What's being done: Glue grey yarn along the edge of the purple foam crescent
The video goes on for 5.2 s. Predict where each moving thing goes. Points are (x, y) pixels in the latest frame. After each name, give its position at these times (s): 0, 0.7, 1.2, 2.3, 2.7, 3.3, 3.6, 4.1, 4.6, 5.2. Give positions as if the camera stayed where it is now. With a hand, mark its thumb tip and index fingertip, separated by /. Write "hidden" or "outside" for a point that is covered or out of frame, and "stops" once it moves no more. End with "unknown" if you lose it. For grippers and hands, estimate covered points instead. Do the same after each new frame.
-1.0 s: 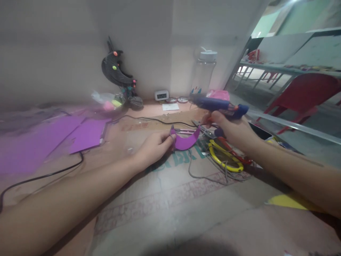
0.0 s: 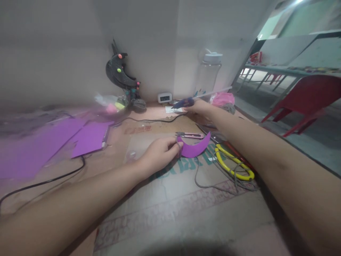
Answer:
purple foam crescent: (193, 151) (194, 149) (186, 127) (188, 130) (188, 143) (193, 148) (196, 156) (197, 159) stops
grey yarn strand: (196, 183) (196, 183) (195, 173) (202, 181) (218, 147) (221, 169) (235, 180) stops
left hand: (182, 144)/(177, 156) (182, 142)/(178, 155) (172, 128)/(174, 140) (175, 132)/(174, 143) (175, 134)/(172, 146) (179, 136)/(176, 149) (182, 142)/(181, 152) (183, 144)/(178, 155) stops
right hand: (182, 110)/(185, 106) (191, 109)/(194, 102) (192, 134)/(183, 137) (191, 147)/(192, 141) (212, 118)/(211, 119) (198, 130)/(191, 121) (188, 143)/(180, 137) (189, 140)/(192, 140) (191, 134)/(194, 136) (187, 138)/(190, 140)

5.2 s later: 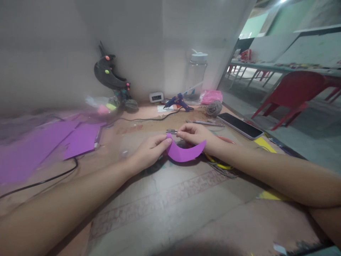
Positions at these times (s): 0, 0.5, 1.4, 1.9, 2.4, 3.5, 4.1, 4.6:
purple foam crescent: (183, 155) (184, 154) (183, 154) (181, 162) (177, 166) (175, 150) stops
left hand: (172, 140)/(169, 150) (173, 140)/(170, 150) (173, 140)/(168, 151) (174, 145)/(167, 155) (174, 144)/(165, 153) (169, 132)/(169, 140) (168, 130)/(168, 138) (169, 132)/(170, 140)
right hand: (175, 134)/(179, 136) (173, 139)/(177, 138) (176, 133)/(180, 135) (176, 134)/(176, 136) (175, 139)/(177, 140) (183, 121)/(184, 126) (185, 130)/(183, 123) (181, 126)/(180, 126)

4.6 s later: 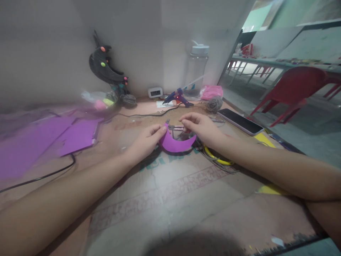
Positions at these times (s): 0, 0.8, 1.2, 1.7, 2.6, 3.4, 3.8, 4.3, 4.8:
purple foam crescent: (174, 146) (175, 153) (176, 157) (175, 153) (175, 153) (180, 155) (179, 157) (178, 161) (177, 161)
left hand: (168, 127)/(170, 136) (172, 134)/(171, 143) (173, 137)/(170, 147) (172, 135)/(173, 143) (173, 135)/(172, 143) (175, 138)/(174, 146) (173, 133)/(170, 139) (175, 136)/(172, 140) (174, 133)/(171, 141)
right hand: (181, 121)/(180, 122) (176, 129)/(178, 134) (174, 133)/(176, 131) (176, 135)/(175, 127) (174, 132)/(179, 134) (175, 131)/(177, 131) (174, 135)/(175, 136) (174, 138)/(176, 141) (174, 138)/(175, 140)

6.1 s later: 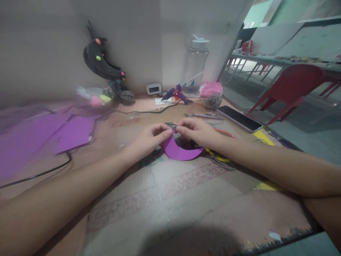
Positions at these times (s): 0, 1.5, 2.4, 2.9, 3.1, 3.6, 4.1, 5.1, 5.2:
right hand: (175, 129)/(177, 133) (179, 121)/(177, 124) (181, 127)/(178, 125) (175, 132)/(176, 130) (175, 130)/(176, 131) (177, 130)/(177, 124) (174, 129)/(178, 131) stops

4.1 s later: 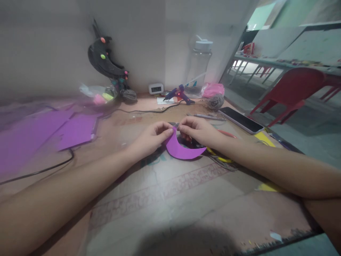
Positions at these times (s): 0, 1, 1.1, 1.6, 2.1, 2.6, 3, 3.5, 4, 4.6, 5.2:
purple foam crescent: (180, 152) (180, 152) (180, 152) (180, 152) (180, 152) (180, 152) (181, 153) (181, 153) (170, 147) stops
left hand: (175, 131)/(174, 133) (175, 131)/(174, 133) (175, 131)/(174, 133) (174, 131)/(174, 133) (174, 131)/(174, 133) (174, 131)/(174, 133) (175, 131)/(174, 132) (178, 131)/(173, 135) (170, 133)/(173, 133) (173, 129)/(169, 133) (174, 128)/(167, 138)
right hand: (177, 128)/(180, 131) (177, 131)/(181, 129) (178, 130)/(181, 130) (177, 131)/(181, 127) (178, 128)/(181, 131) (178, 127)/(179, 135) (179, 125)/(178, 134) (176, 140)/(172, 141) (177, 133)/(180, 137) (176, 131)/(182, 141) (175, 135)/(181, 142)

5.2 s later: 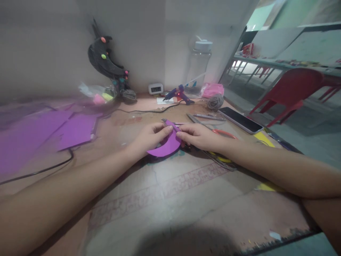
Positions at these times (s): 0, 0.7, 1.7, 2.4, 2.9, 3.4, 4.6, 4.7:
grey yarn strand: (219, 164) (219, 164) (217, 164) (190, 152) (196, 146) (184, 180) stops
right hand: (175, 135)/(181, 142) (175, 136)/(182, 142) (178, 128)/(185, 138) (179, 138)/(180, 141) (189, 140)/(190, 142) (193, 126)/(188, 125) (178, 99)/(179, 94) unknown

